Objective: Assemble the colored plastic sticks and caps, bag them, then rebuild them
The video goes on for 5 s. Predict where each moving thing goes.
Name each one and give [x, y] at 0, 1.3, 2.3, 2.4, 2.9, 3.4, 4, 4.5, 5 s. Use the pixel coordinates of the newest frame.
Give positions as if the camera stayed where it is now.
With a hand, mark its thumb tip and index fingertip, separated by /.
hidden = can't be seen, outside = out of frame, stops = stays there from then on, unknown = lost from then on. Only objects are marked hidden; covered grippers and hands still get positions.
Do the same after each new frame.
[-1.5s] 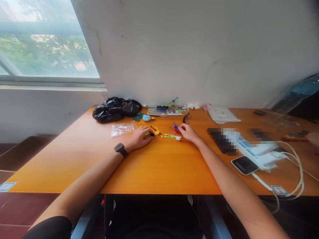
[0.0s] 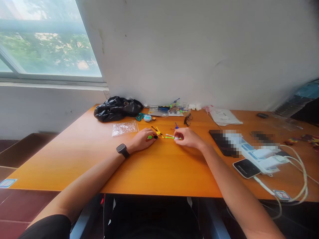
white plastic stick: [170, 135] [167, 131] [162, 134] [162, 135] [162, 135] [161, 138] [162, 140] stops
white round cap: [176, 138] hidden [162, 144] stops
left hand: [156, 138]/[158, 136] [162, 145]/[163, 145] [158, 138]/[162, 133] [158, 138]/[161, 136] [158, 137]/[157, 138] [159, 138]/[161, 138] [159, 142]/[161, 142] [160, 144]/[161, 144] [160, 144]/[162, 145]
right hand: [177, 140]/[176, 139] [171, 133]/[171, 135] [166, 137]/[162, 136] [165, 137]/[162, 136] [166, 136]/[164, 138] [165, 137]/[165, 140] [165, 139]/[165, 141] [164, 142]/[165, 144] [164, 142]/[167, 146]

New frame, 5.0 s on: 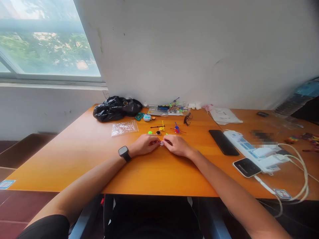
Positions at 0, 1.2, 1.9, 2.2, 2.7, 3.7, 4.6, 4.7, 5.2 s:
right hand: [163, 142]/[166, 145] [163, 142]/[166, 143] [162, 142]/[164, 141] [162, 143]/[165, 142] [165, 133]/[168, 135] [165, 138]/[165, 141] [162, 144]/[162, 145] stops

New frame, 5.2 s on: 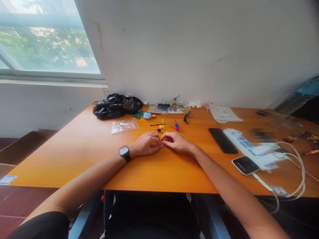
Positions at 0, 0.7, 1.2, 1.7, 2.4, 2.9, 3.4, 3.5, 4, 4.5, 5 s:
white plastic stick: hidden [160, 147] [160, 147] [160, 147] [160, 147] [160, 147] [160, 147] [160, 147] [157, 150] [161, 141] [166, 128]
white round cap: [161, 145] [160, 147] [160, 147] [160, 147] [160, 147] [160, 147] [160, 147] [160, 147] [159, 148] [163, 141] [167, 128]
green plastic stick: hidden hidden hidden [171, 136] [168, 137] [167, 134] [166, 134] [165, 137] [165, 146] [168, 138] [169, 131]
left hand: [162, 146]/[161, 147] [152, 134]/[156, 134] [155, 135]/[162, 136] [153, 134]/[156, 134] [156, 136]/[162, 132] [155, 136]/[158, 133] [155, 136]/[161, 134] [155, 136]/[161, 133] [155, 136]/[161, 133] [154, 136]/[159, 131] [152, 133]/[154, 127]
right hand: [163, 142]/[162, 142] [166, 132]/[166, 135] [166, 131]/[163, 133] [168, 129]/[171, 135] [173, 137]/[171, 137] [172, 135]/[170, 136] [165, 134]/[165, 134] [164, 138]/[165, 137] [164, 146]/[162, 145] [167, 139]/[165, 139] [171, 132]/[169, 132]

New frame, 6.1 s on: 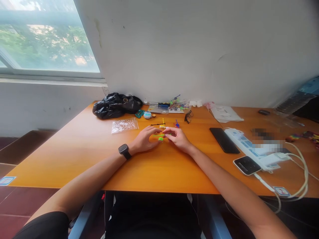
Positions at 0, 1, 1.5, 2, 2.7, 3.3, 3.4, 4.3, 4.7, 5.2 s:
white plastic stick: [164, 127] [164, 127] [164, 127] [164, 127] [164, 127] [170, 128] [172, 127] [177, 131] stops
white round cap: hidden [168, 128] [168, 128] [168, 128] [168, 128] [170, 129] [172, 128] [177, 131] stops
green plastic stick: [159, 136] [162, 138] [163, 139] [161, 139] [161, 139] [161, 139] [161, 139] [161, 139] [166, 138] [173, 136]
left hand: [161, 140]/[162, 134] [160, 141]/[160, 141] [161, 142]/[161, 142] [154, 125]/[156, 131] [151, 125]/[153, 128] [151, 131]/[157, 128] stops
right hand: [164, 135]/[163, 134] [162, 138]/[162, 139] [163, 140]/[163, 141] [167, 129]/[167, 131] [181, 118]/[178, 126] [173, 131]/[171, 132] [175, 130]/[173, 131] [175, 129]/[172, 126] [160, 145]/[155, 142] [170, 135]/[167, 136]

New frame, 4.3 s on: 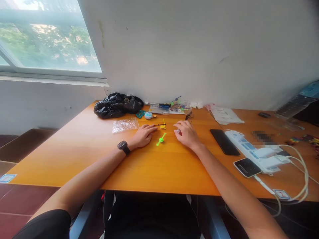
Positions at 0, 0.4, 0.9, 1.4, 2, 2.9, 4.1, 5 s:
white plastic stick: [178, 131] [188, 130] stops
white round cap: [178, 131] [187, 131] stops
green plastic stick: [161, 139] [166, 138] [174, 136] [178, 133] [185, 127] stops
black plastic stick: [159, 125] [159, 125] [159, 125] [159, 125] [160, 125] [155, 126] [158, 134] [158, 136]
black round cap: [156, 129] [156, 129] [156, 129] [156, 129] [156, 129] [156, 129] [161, 138] [160, 140]
left hand: [152, 133]/[158, 128] [152, 133]/[158, 128] [152, 133]/[159, 129] [152, 133]/[159, 129] [153, 134]/[159, 124] [151, 130]/[152, 130] [156, 134]/[153, 136] [162, 138]/[160, 138]
right hand: [175, 130]/[172, 127] [160, 145]/[156, 142] [170, 136]/[168, 136] [181, 133]/[177, 134] [165, 138]/[162, 129] [163, 137]/[160, 128] [163, 140]/[161, 139] [163, 137]/[160, 138]

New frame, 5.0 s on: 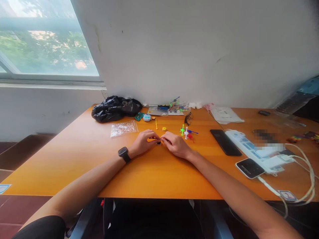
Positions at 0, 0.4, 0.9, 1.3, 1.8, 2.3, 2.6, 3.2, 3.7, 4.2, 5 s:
yellow plastic stick: [156, 123] [156, 123] [156, 123] [156, 123] [156, 123] [156, 123] [156, 123] [156, 123] [156, 124] [154, 125] [156, 131]
left hand: [161, 141]/[159, 141] [161, 143]/[160, 142] [161, 143]/[160, 142] [160, 144]/[160, 143] [160, 145]/[160, 145] [161, 145]/[160, 146] [159, 137]/[158, 137] [151, 127]/[153, 130] [153, 128]/[158, 127] [152, 129]/[154, 131] [152, 133]/[153, 132]
right hand: [162, 140]/[159, 141] [163, 140]/[161, 143] [163, 142]/[161, 144] [163, 142]/[160, 144] [163, 141]/[161, 144] [163, 141]/[163, 143] [166, 133]/[166, 135] [172, 131]/[168, 132] [170, 133]/[162, 130] [169, 133]/[163, 132] [170, 133]/[167, 132]

